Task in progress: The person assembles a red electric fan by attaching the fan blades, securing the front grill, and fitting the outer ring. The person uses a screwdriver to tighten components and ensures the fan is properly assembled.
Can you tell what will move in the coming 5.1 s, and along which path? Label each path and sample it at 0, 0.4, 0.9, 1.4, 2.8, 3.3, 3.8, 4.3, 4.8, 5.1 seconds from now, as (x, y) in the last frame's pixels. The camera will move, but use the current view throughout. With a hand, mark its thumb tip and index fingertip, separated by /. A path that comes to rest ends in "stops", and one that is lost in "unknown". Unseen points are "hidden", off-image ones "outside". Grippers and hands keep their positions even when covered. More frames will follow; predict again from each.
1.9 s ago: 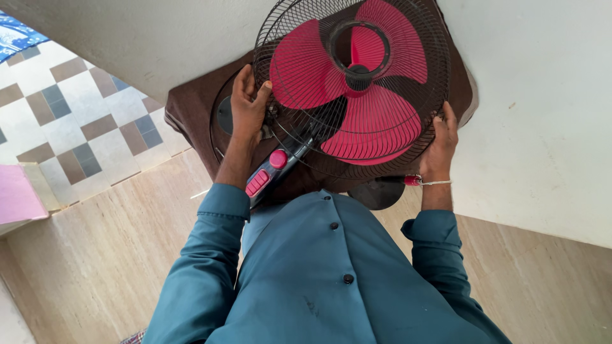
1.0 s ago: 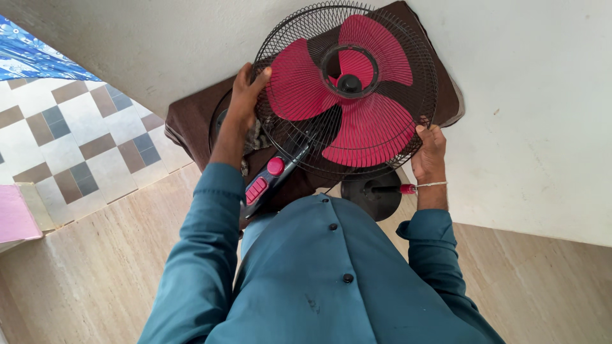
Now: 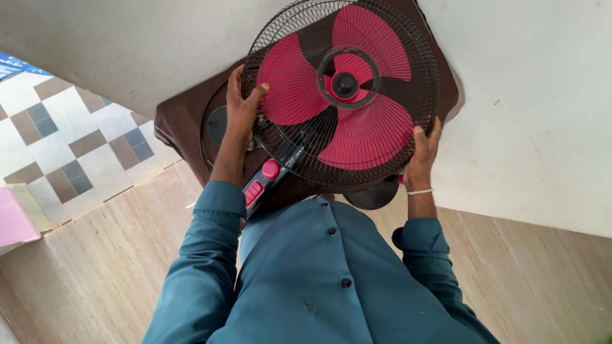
black wire front fan grill: (342, 86) (346, 86) (348, 87) (348, 86) (305, 73) stops
black plastic outer ring: (263, 132) (263, 132) (263, 132) (263, 132) (263, 132) (253, 136) (247, 137) (246, 136) (243, 144) (240, 144)
electric fan with red blades: (333, 101) (333, 101) (333, 101) (333, 101) (333, 101) (342, 100) (348, 90) (340, 87) (329, 87) (323, 89)
left hand: (266, 85)/(251, 66) (265, 86)/(244, 66) (268, 89)/(243, 68) (268, 88)/(245, 68) (217, 162)/(203, 161) (209, 168)/(205, 166) (218, 181)/(207, 175) (222, 188)/(211, 181) (224, 198)/(212, 193) (228, 198)/(214, 196)
right hand: (418, 127)/(429, 112) (416, 128)/(435, 114) (420, 126)/(437, 115) (421, 128)/(437, 116) (407, 155)/(410, 144) (256, 203)/(241, 193) (272, 187)/(249, 174) (269, 182)/(249, 172) (274, 198)/(249, 173) (272, 183)/(246, 172)

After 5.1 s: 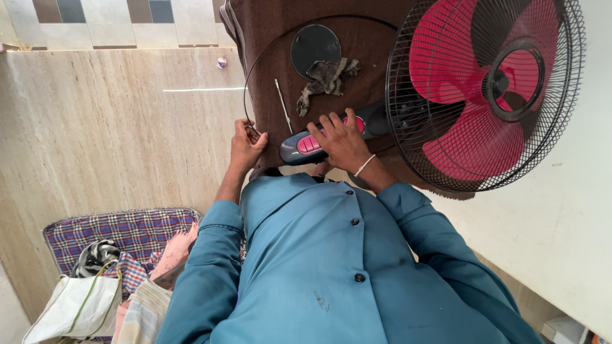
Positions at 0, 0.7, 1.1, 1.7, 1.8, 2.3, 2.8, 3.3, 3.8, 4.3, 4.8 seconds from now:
black plastic outer ring: (324, 93) (338, 84) (343, 90) (339, 99) (344, 98) (376, 100) (386, 127) (423, 114) (482, 66) (548, 23) (526, 30)
electric fan with red blades: (465, 93) (468, 96) (469, 93) (459, 87) (458, 88) (464, 107) stops
left hand: (265, 134)/(251, 124) (265, 117)/(256, 107) (271, 127)/(258, 105) (272, 145)/(264, 135) (277, 143)/(268, 134) (304, 130)/(299, 115) (317, 112)/(316, 93) (343, 67)/(342, 47) (423, 46)/(416, 31) (407, 41)/(401, 52) (364, 49)/(369, 55)
right hand: (327, 147)/(310, 124) (328, 149)/(313, 123) (329, 155)/(315, 125) (328, 139)/(309, 115) (325, 138)/(308, 116) (321, 157)/(311, 135) (395, 207)/(401, 202) (462, 198)/(469, 187) (587, 120)/(586, 111) outside outside/(605, 71)

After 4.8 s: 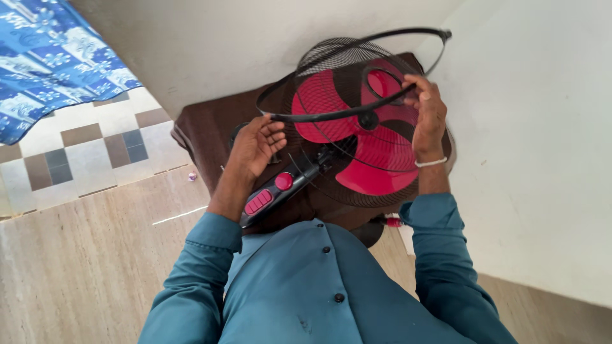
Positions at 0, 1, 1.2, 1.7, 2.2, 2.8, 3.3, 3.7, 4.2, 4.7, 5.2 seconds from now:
black wire front fan grill: (371, 103) (371, 103) (371, 103) (371, 103) (368, 104) (367, 107) (369, 99) (360, 107) (366, 119) (361, 118) (352, 120)
black plastic outer ring: (354, 75) (343, 61) (335, 45) (339, 46) (340, 47) (337, 44) (338, 51) (336, 51) (296, 47) (250, 61) (258, 61)
left hand: (265, 117)/(272, 120) (306, 116)/(308, 109) (297, 108)/(300, 104) (294, 103)/(298, 96) (294, 100)/(299, 93) (291, 103)/(296, 96) (294, 105)/(297, 98) (289, 104)/(294, 97) (250, 86)/(253, 78) (194, 100)/(196, 90) (210, 126)/(211, 110)
right hand: (426, 94)/(408, 81) (325, 95)/(352, 60) (322, 122)/(338, 96) (376, 140)/(400, 123) (443, 140)/(436, 142) (445, 135)/(442, 140) (455, 128)/(441, 123) (437, 152)/(431, 138) (442, 183)/(442, 162) (435, 184)/(431, 169) (444, 175)/(439, 165)

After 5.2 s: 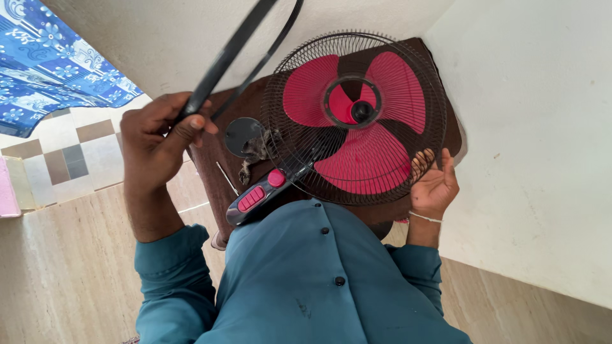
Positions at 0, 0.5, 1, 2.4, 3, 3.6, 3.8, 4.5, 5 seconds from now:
black plastic outer ring: (247, 48) (283, 83) (313, 93) (314, 92) (306, 91) (305, 92) (301, 92) (306, 78) (267, 65)
left hand: (203, 114)/(204, 99) (252, 147)/(259, 129) (289, 166)/(293, 148) (291, 151)/(284, 140) (291, 151)/(283, 137) (289, 152)/(283, 141) (287, 148)/(283, 137) (281, 136)/(278, 127) (248, 133)/(244, 120)
right hand: (450, 161)/(445, 152) (429, 147)/(444, 140) (439, 134)/(446, 127) (426, 140)/(441, 142) (422, 152)/(437, 143) (343, 140)/(363, 114) (343, 142)/(366, 125) (346, 139)/(366, 128) (342, 137)/(360, 124)

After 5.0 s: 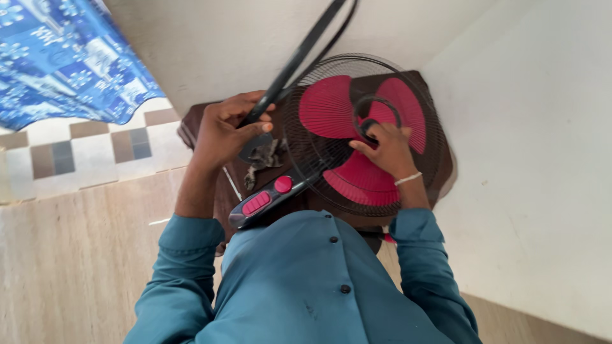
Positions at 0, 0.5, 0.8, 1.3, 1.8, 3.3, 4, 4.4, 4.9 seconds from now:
black plastic outer ring: (298, 67) (328, 95) (350, 111) (374, 75) (378, 109) (362, 129) (358, 114) (360, 115) (365, 121)
left hand: (271, 129)/(268, 116) (264, 174)/(268, 164) (272, 192)/(288, 189) (273, 165)/(275, 164) (283, 158)/(281, 138) (278, 139)/(269, 127) (275, 120)/(270, 113) (270, 113)/(269, 106) (278, 116)/(276, 104)
right hand: (352, 146)/(369, 135) (437, 98)/(412, 86) (467, 105)/(440, 90) (459, 139)/(476, 109) (462, 153)/(466, 141) (443, 166)/(444, 159) (443, 157)/(438, 154) (428, 156)/(435, 154) (421, 158)/(433, 166)

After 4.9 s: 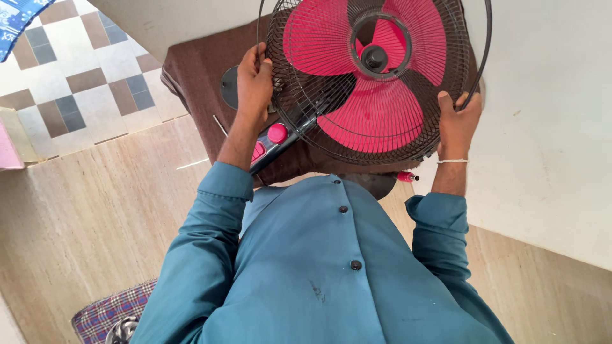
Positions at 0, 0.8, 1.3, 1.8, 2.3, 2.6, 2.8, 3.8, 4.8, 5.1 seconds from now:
black plastic outer ring: (374, 53) (380, 49) (385, 51) (385, 50) (394, 38) (388, 38) (389, 38) (397, 36) (395, 31) (391, 32)
right hand: (444, 94)/(459, 102) (436, 98)/(462, 108) (439, 103)/(465, 113) (440, 105)/(465, 118) (434, 108)/(453, 104) (435, 103)/(445, 103) (430, 106)/(445, 106) (435, 106)/(457, 117) stops

